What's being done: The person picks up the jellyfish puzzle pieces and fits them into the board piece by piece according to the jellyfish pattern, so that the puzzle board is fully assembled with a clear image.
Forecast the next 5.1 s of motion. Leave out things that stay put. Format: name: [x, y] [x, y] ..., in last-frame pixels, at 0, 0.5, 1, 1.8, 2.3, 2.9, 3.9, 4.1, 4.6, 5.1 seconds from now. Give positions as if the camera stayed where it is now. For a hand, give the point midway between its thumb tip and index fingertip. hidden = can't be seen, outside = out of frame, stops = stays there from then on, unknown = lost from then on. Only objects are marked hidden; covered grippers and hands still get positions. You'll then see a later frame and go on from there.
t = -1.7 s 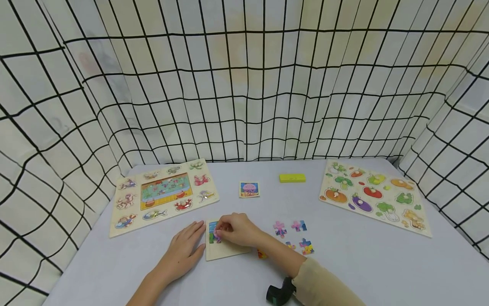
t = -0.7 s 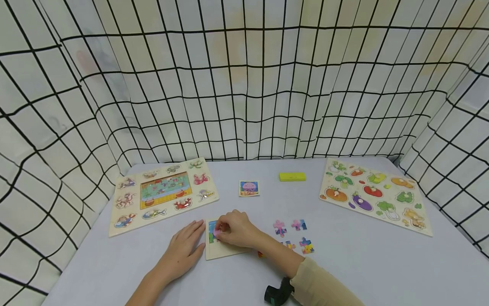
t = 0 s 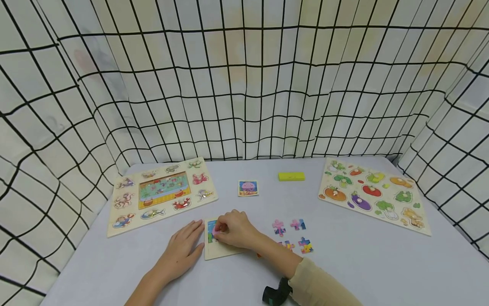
right hand: [206, 233] [206, 234] [206, 233] [209, 226] [223, 214] [251, 207] [268, 225] stops

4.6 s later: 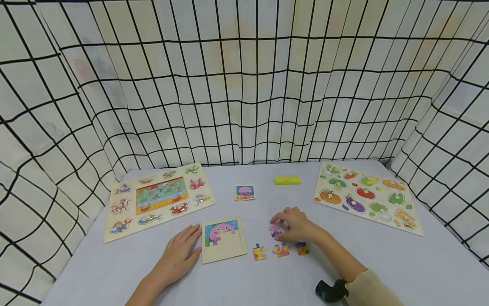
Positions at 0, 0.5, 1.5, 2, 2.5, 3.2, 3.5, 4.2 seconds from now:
pink and purple puzzle piece: [275, 229] [276, 228] [270, 225] [256, 227] [237, 233] [227, 236] [224, 236] [222, 237]
right hand: [263, 230] [264, 229] [258, 219] [245, 221] [226, 226] [216, 230] [212, 231] [211, 231]

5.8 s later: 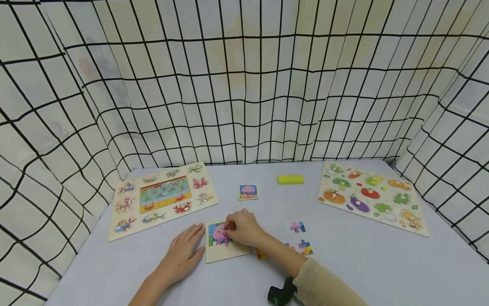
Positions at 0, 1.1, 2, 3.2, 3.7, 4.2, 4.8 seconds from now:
pink and blue puzzle piece: hidden [299, 227] hidden [300, 227] [299, 226] [294, 224] [283, 224]
right hand: [215, 231] [237, 220] [269, 221] [286, 227] [285, 223] [281, 220] [271, 217]

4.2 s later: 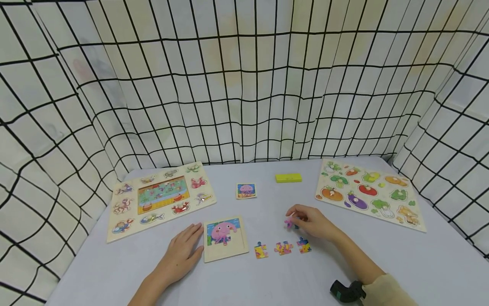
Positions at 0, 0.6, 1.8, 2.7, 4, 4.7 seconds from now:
pink and blue puzzle piece: [292, 222] [281, 223] [250, 225] [238, 230] [236, 233] [235, 236]
right hand: [279, 218] [269, 216] [237, 221] [227, 226] [223, 230] [231, 231]

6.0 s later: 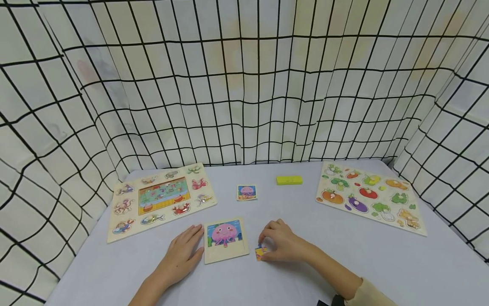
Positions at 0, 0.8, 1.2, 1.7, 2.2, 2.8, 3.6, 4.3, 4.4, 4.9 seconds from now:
yellow puzzle piece with blue tab: [261, 252] [260, 253] [258, 256] [251, 255] [239, 250] [222, 244] [214, 248] stops
right hand: [252, 251] [250, 251] [247, 251] [239, 248] [229, 242] [212, 236] [204, 240] [205, 245] stops

